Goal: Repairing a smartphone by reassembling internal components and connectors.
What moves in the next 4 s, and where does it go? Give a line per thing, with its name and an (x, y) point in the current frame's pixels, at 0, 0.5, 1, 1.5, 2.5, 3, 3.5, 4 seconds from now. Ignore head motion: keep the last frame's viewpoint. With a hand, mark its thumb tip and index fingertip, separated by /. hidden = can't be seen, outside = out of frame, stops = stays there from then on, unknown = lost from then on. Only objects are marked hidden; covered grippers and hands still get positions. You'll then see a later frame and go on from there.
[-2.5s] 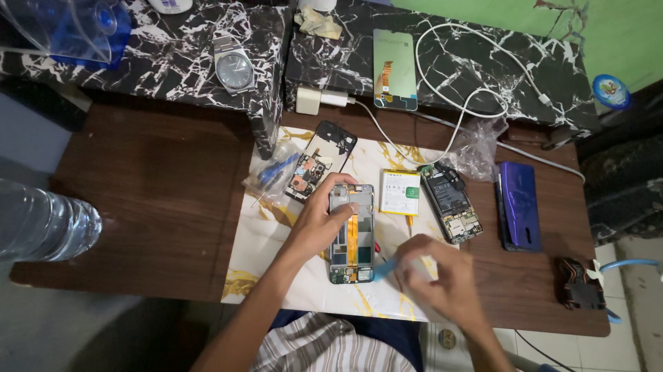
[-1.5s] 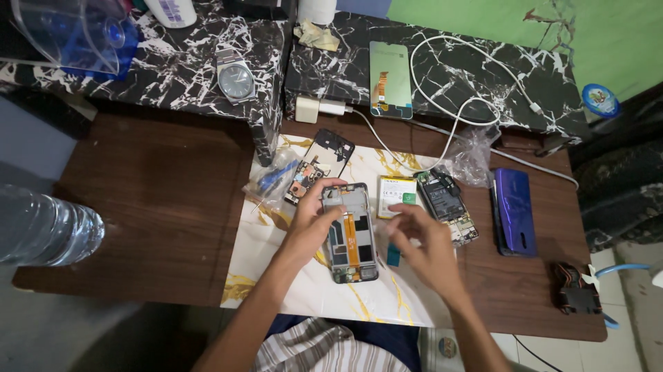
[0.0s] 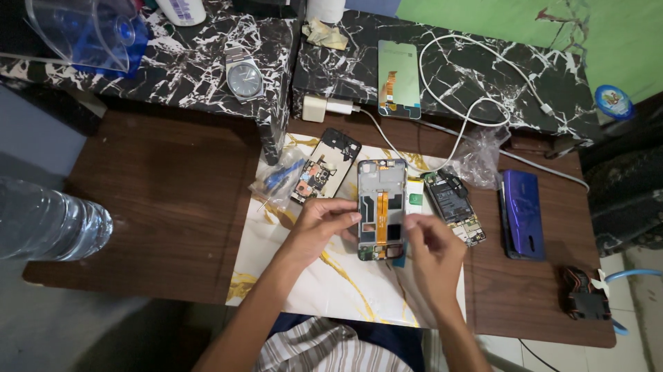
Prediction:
right hand: (409, 224)/(405, 220) (377, 241)/(373, 230) (382, 236)/(379, 220) (379, 227)/(372, 206) (371, 240)/(378, 207) (376, 229)/(372, 204) (380, 224)/(372, 206) (381, 226)/(373, 210)

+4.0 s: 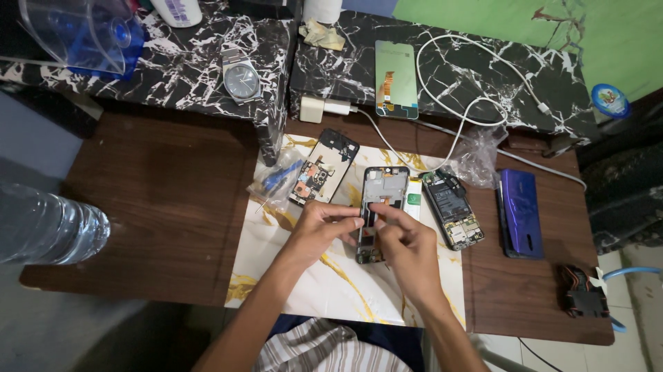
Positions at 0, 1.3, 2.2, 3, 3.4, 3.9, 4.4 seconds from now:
gray phone midframe with orange flex cable: (381, 214) (380, 215) (356, 192) (375, 201) (373, 204) stops
red precision screwdriver: hidden hidden hidden (440, 212) (406, 205) stops
left hand: (357, 222)/(362, 212) (357, 222)/(363, 212) (331, 196)/(335, 191) (350, 210)/(352, 199) (350, 209)/(354, 199) (353, 214)/(359, 198) (354, 213)/(360, 197)
right hand: (379, 225)/(372, 210) (375, 227)/(364, 211) (374, 247)/(384, 242) (419, 215)/(415, 214) (385, 204)/(387, 196) stops

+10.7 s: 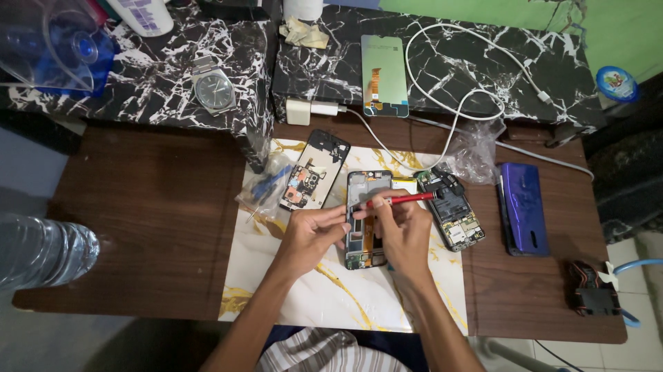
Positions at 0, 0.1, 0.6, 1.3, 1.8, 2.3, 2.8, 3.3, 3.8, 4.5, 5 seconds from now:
gray phone midframe with orange flex cable: (368, 219) (367, 218) (367, 218) (368, 219) (368, 217) (365, 210) (363, 203) (358, 204) stops
red precision screwdriver: (401, 199) (395, 200) (400, 201) (401, 203) (400, 203) (413, 206) (411, 225) (404, 233) (405, 236) (402, 232) (400, 228)
left hand: (348, 226)/(354, 204) (345, 225)/(348, 206) (347, 225)/(353, 204) (347, 225)/(355, 203) (346, 224)/(351, 204) (342, 218)/(343, 201) (341, 215)/(343, 195) (339, 215)/(342, 200) (340, 216)/(341, 202) (349, 231)/(339, 202) (350, 230)/(341, 203)
right hand: (377, 198)/(372, 198) (372, 202)/(365, 205) (378, 199)/(372, 199) (379, 201)/(372, 200) (379, 200)/(373, 200) (393, 202)/(387, 204) (390, 225)/(386, 220) (377, 235)/(376, 228) (377, 238)/(377, 231) (377, 232)/(372, 232) (376, 230)/(371, 229)

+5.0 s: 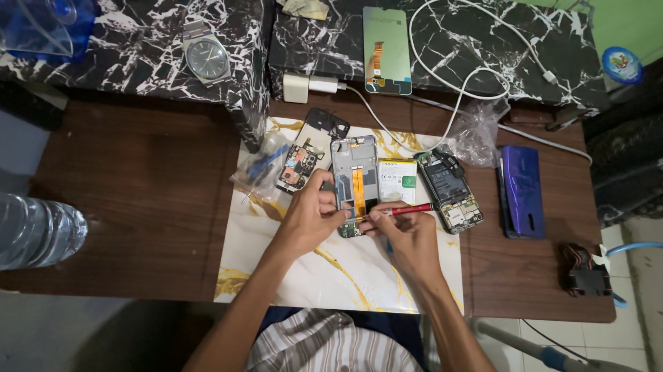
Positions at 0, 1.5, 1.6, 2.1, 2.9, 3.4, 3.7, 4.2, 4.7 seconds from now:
red precision screwdriver: (399, 211) (401, 215) (401, 216) (399, 216) (400, 215) (399, 216) (399, 215) (415, 220) (397, 229)
right hand: (375, 213)/(369, 212) (376, 216)/(371, 210) (376, 218)/(370, 211) (374, 219)/(369, 213) (378, 217)/(370, 214) (372, 218)/(368, 212) (375, 216)/(367, 213) (388, 210)/(392, 192) (372, 221)/(372, 204)

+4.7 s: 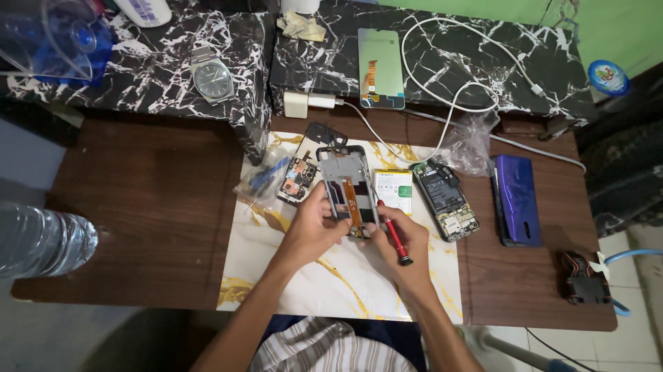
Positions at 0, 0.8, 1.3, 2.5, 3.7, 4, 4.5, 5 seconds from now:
gray phone midframe with orange flex cable: (349, 193) (345, 195) (348, 192) (352, 190) (337, 223) stops
left hand: (350, 222)/(344, 193) (349, 222)/(345, 192) (349, 221)/(345, 195) (348, 221)/(349, 195) (361, 258)/(364, 240) (358, 257)/(362, 247) (358, 256)/(358, 254) (356, 261)/(364, 248)
right hand: (371, 228)/(371, 212) (367, 231)/(369, 213) (370, 228)/(372, 211) (379, 216)/(383, 198) (378, 216)/(374, 207) stops

